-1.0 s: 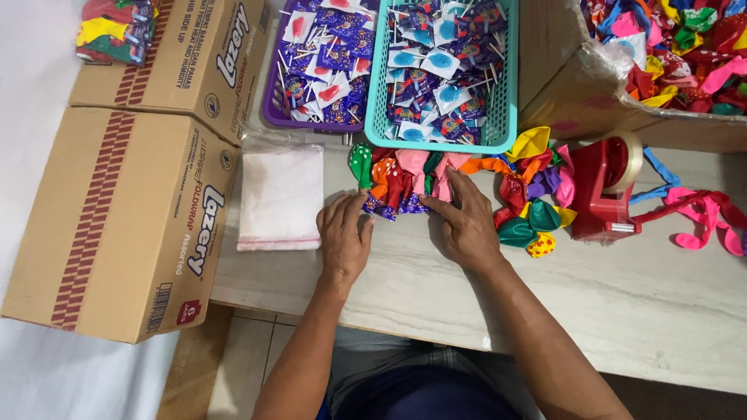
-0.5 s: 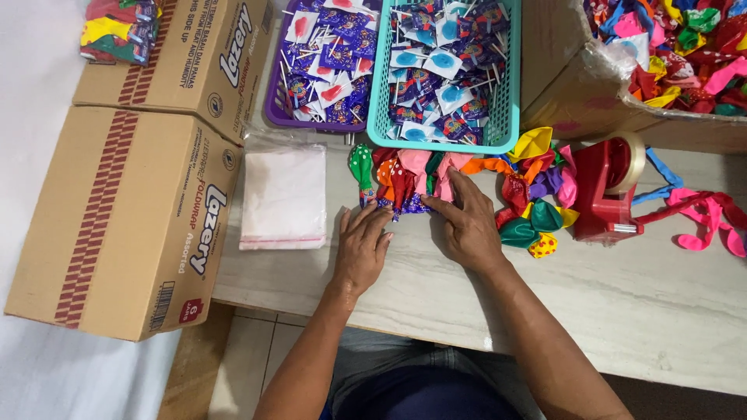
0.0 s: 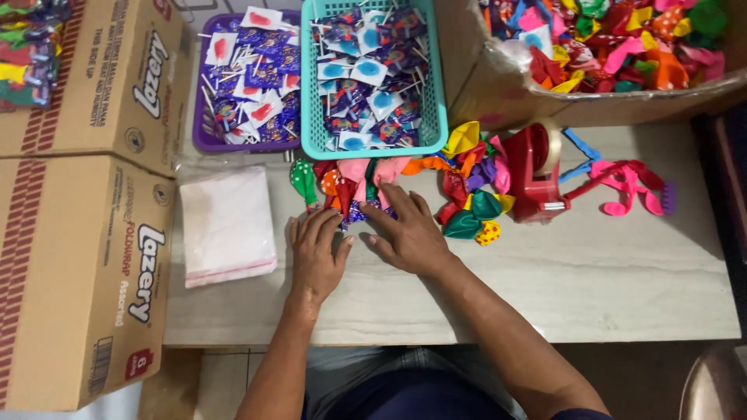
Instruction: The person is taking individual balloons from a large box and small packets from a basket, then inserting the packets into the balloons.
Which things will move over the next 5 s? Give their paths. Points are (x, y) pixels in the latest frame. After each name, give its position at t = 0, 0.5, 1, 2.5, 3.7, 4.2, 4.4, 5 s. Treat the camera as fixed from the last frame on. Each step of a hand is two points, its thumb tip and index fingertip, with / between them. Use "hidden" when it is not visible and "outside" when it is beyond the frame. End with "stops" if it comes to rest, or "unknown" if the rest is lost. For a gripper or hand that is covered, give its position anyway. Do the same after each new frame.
red balloon: (454, 189) (454, 189) (454, 189) (454, 189) (453, 180) (444, 171) (444, 172) (423, 181)
purple lollipop packet: hidden hidden hidden (384, 206) (393, 218) (399, 236) stops
left hand: (353, 237)/(342, 218) (301, 189)/(300, 182) (270, 124)/(265, 110) (383, 207)/(378, 204) (393, 221)/(388, 219) (404, 235)/(400, 231) stops
right hand: (369, 237)/(359, 209) (380, 195)/(374, 184) (333, 167)/(327, 158) (394, 207)/(392, 197) (466, 180)/(466, 179) (456, 166)/(457, 164) (459, 164)/(459, 161) (425, 186)/(435, 176)

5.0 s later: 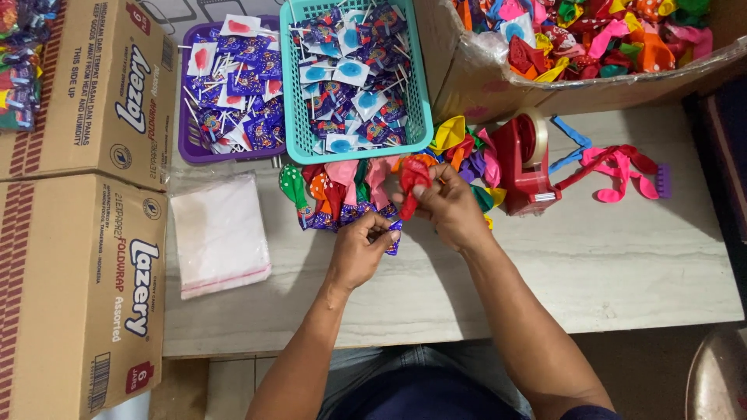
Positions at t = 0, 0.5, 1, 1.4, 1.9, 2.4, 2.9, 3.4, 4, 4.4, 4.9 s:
red balloon: (412, 180) (396, 190) (399, 188) (393, 187) (385, 187) (394, 187) (394, 186) (387, 190) (393, 194) (389, 196) (388, 201)
left hand: (397, 233)/(392, 229) (394, 226)/(391, 207) (390, 223)/(383, 216) (389, 220)/(382, 218) (385, 215)/(380, 217) (385, 223)/(389, 224) (389, 225)/(384, 223) (384, 221)/(379, 219) (391, 230)/(390, 223) stops
right hand: (413, 185)/(423, 175) (388, 214)/(411, 190) (394, 220)/(395, 212) (396, 220)/(397, 220) (384, 232)/(392, 221) (397, 221)/(406, 215) (400, 219)/(397, 217) (397, 225)/(399, 226) (400, 226)/(399, 221) (398, 227)/(397, 224) (390, 235)/(393, 236)

